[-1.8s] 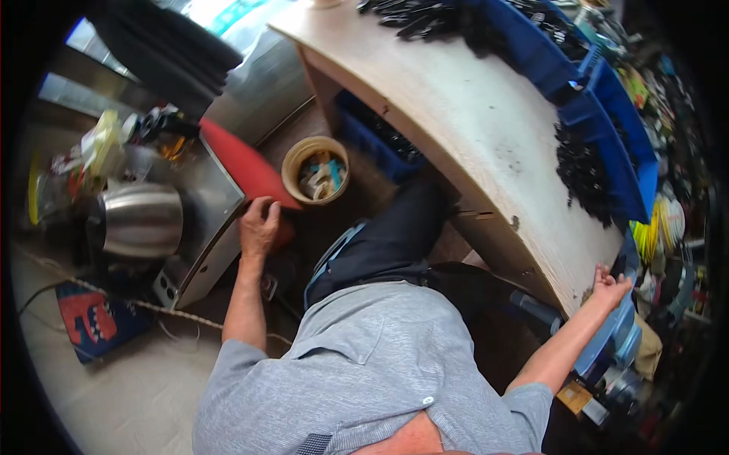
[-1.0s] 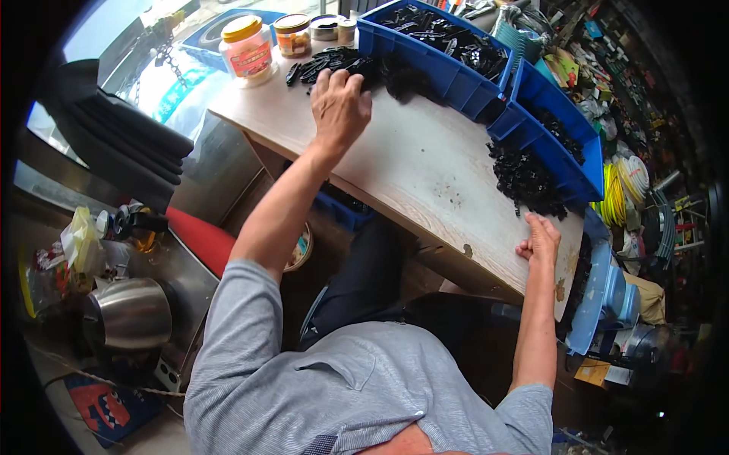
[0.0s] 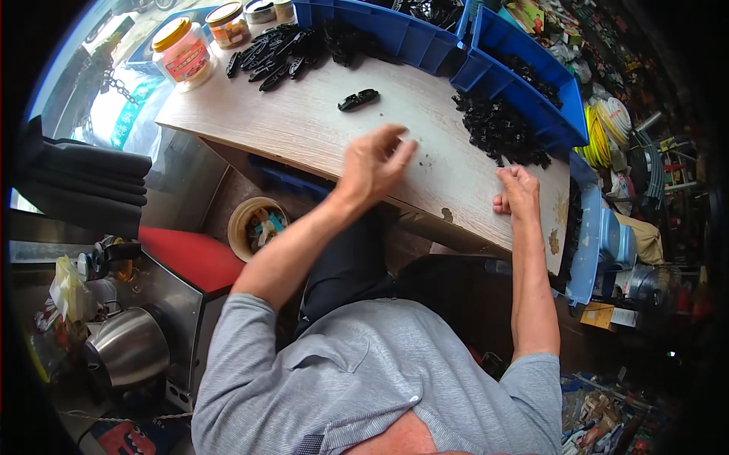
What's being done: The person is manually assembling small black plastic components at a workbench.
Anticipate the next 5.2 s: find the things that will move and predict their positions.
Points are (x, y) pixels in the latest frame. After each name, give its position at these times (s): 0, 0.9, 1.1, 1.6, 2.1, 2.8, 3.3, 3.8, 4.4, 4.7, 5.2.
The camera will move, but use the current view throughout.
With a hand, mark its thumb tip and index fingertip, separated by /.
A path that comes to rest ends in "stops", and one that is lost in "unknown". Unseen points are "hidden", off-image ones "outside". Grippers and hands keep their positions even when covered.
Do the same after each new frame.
long black plastic housing: (358, 100) (358, 100) (358, 100) (393, 116) (438, 164) (449, 179) (445, 180) (550, 186) hidden hidden hidden
small black plastic clip: (506, 164) (455, 171) (456, 171) (461, 167) hidden hidden hidden hidden hidden hidden hidden
small black plastic clip: hidden hidden hidden hidden hidden hidden hidden (496, 168) (496, 168) (495, 165) (470, 173)
left hand: (414, 144)/(405, 132) (453, 163)/(455, 164) (407, 120)/(388, 108) (382, 129)/(384, 117) (441, 171)/(442, 160) (449, 169)/(447, 173) (442, 169)/(442, 174) (283, 78)/(269, 76) (335, 103)/(330, 101) (374, 123)/(372, 111) (464, 170)/(464, 165)
right hand: (500, 169)/(501, 176) (459, 172)/(460, 167) (465, 172)/(467, 171) (472, 169)/(472, 167) (479, 167)/(477, 161) (461, 170)/(463, 164) (458, 170)/(461, 192) (561, 190)/(544, 212) (505, 170)/(509, 174) (498, 170)/(501, 173) (476, 167)/(467, 174)

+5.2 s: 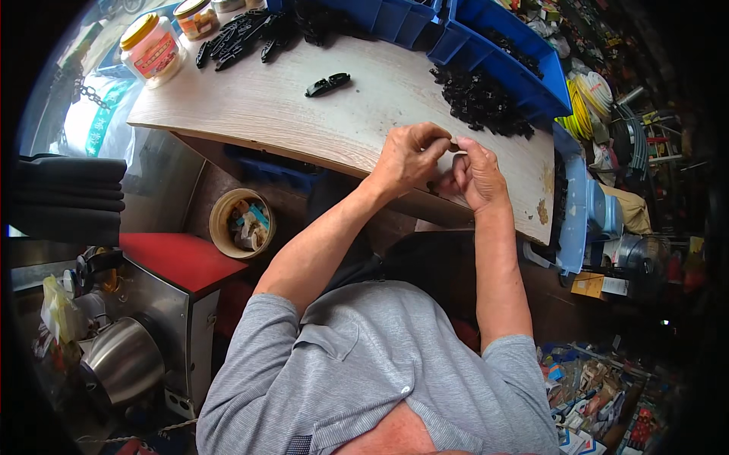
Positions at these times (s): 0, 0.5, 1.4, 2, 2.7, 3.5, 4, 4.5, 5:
long black plastic housing: (328, 84) (328, 84) (424, 142) (433, 147) (461, 148) hidden hidden hidden hidden
long black plastic housing: hidden hidden hidden hidden hidden (298, 52) (344, 84) (361, 100) (361, 100)
small black plastic clip: hidden hidden hidden hidden hidden hidden (491, 132) (475, 135) (447, 139)
left hand: (447, 143)/(446, 138) (437, 141)/(434, 140) (430, 150)/(431, 141) (431, 137)/(425, 142) (310, 55)/(299, 59) (281, 58)/(278, 54) (328, 95)/(331, 89) (405, 137)/(410, 119) (438, 133)/(440, 135)
right hand: (459, 139)/(449, 147) (450, 144)/(450, 142) (453, 138)/(452, 135) (444, 140)/(446, 136) (485, 149)/(478, 172) (498, 137)/(500, 138) (476, 129)/(478, 128) (479, 136)/(480, 142) (457, 136)/(447, 141)

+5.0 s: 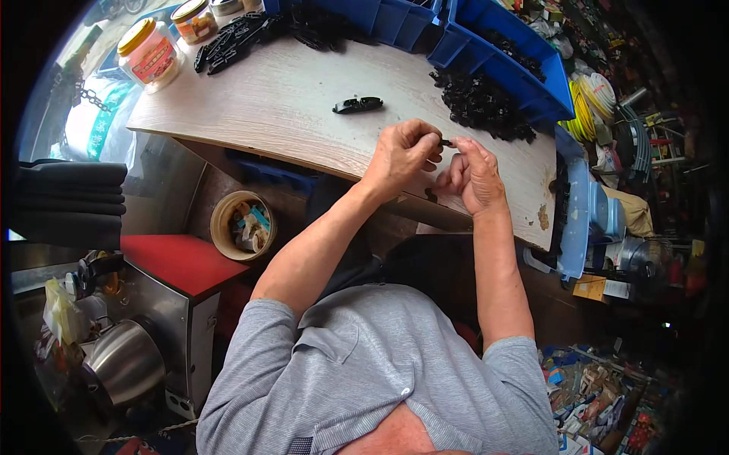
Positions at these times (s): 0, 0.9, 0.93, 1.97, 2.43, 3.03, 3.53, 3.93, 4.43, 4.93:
long black plastic housing: (358, 105) (398, 118) (405, 127) (434, 153) (462, 151) hidden hidden hidden hidden hidden
small black plastic clip: hidden hidden hidden hidden hidden hidden hidden hidden (518, 144) (473, 162)
left hand: (438, 138)/(440, 139) (382, 126)/(380, 112) (394, 133)/(393, 119) (427, 145)/(426, 151) (421, 142)/(422, 137) (426, 160)/(428, 154) (424, 164)/(425, 158) (422, 167)/(424, 161) (418, 167)/(420, 159) (468, 151)/(463, 158)
right hand: (457, 141)/(447, 146) (458, 141)/(455, 137) (458, 142)/(455, 138) (442, 145)/(443, 165) (484, 155)/(481, 169) (553, 176)/(547, 182) (554, 163)/(551, 169) (525, 139)/(528, 141) (520, 149)/(520, 153) (470, 162)/(470, 160)

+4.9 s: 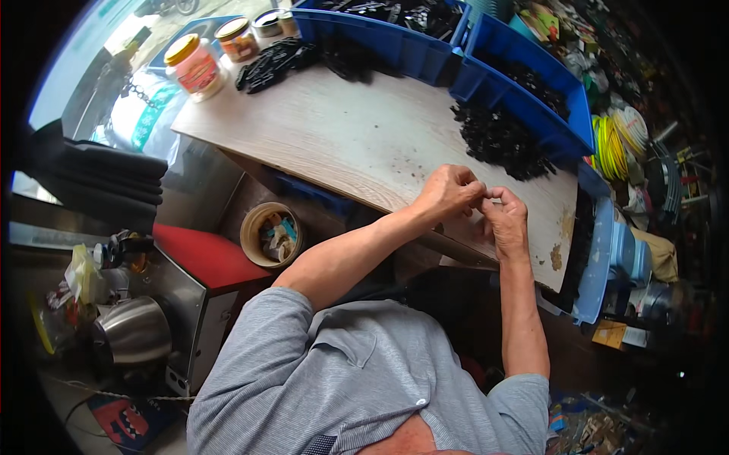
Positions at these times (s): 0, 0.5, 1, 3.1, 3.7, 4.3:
small black plastic clip: (486, 197) (471, 190) (471, 189) (477, 194) hidden hidden
left hand: (481, 186)/(477, 193) (466, 186)/(464, 188) (355, 64)/(354, 52) (466, 198)/(471, 188) (468, 183)/(466, 187) (425, 149)/(431, 134)
right hand: (482, 197)/(484, 196) (473, 192)/(476, 190) (480, 191)/(481, 191) (486, 195)/(488, 188) (483, 188)/(482, 186) (500, 192)/(496, 213)

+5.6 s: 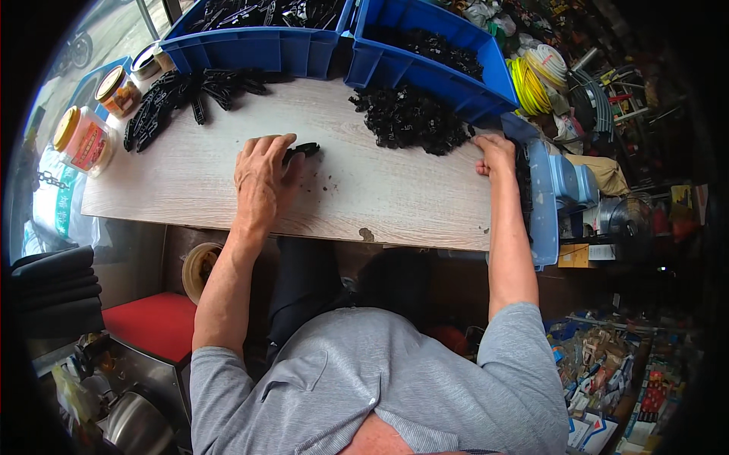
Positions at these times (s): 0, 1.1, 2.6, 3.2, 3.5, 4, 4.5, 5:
long black plastic housing: (302, 150) (296, 151) (345, 168) (376, 187) (391, 191) (391, 195) (469, 165) hidden
small black plastic clip: (470, 134) (433, 179) (403, 175) hidden hidden hidden hidden hidden
left hand: (295, 158)/(294, 142) (424, 180)/(424, 171) (337, 179)/(334, 165) (390, 194)/(387, 182) (386, 184)/(387, 184) (379, 189)/(382, 193) (221, 100)/(230, 79) (249, 117)/(256, 103)
right hand: (475, 136)/(476, 137) (440, 171)/(432, 180) (416, 176)/(412, 171) (402, 182)/(403, 174) (400, 182)/(401, 176) (395, 182)/(394, 197) (489, 165)/(478, 194) (470, 160)/(471, 170)

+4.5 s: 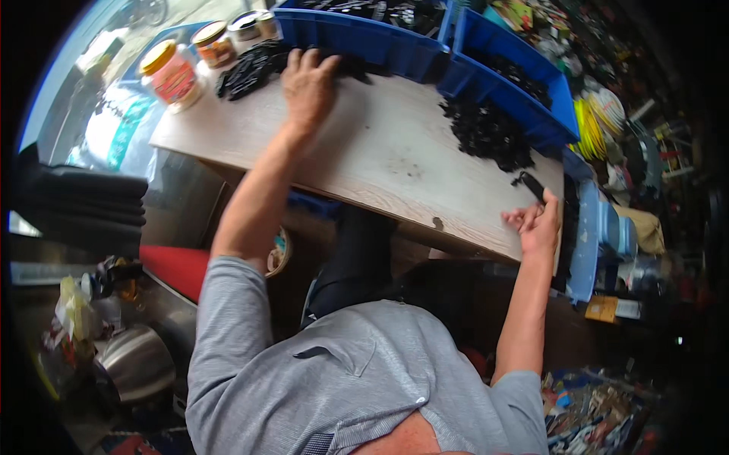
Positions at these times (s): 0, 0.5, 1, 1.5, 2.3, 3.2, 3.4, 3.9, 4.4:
long black plastic housing: hidden hidden (381, 133) (391, 144) (391, 144) (456, 189) (454, 185) (461, 185) (470, 191)
small black plastic clip: (515, 182) (515, 182) (518, 181) (499, 182) (478, 189) (470, 188) (466, 184) hidden hidden
left hand: (325, 74)/(337, 57) (348, 96)/(358, 85) (378, 121)/(376, 105) (427, 158)/(425, 146) (476, 189)/(475, 189) (464, 199)/(463, 188) (463, 193)/(460, 185) (458, 179)/(457, 184) (420, 150)/(416, 138)
right hand: (550, 189)/(536, 214) (532, 183)/(531, 193) (518, 177)/(520, 186) (502, 185)/(500, 185) (485, 191)/(485, 185) (480, 187)/(481, 182) (476, 187)/(477, 182) (475, 182)/(472, 183) (492, 187)/(488, 208)

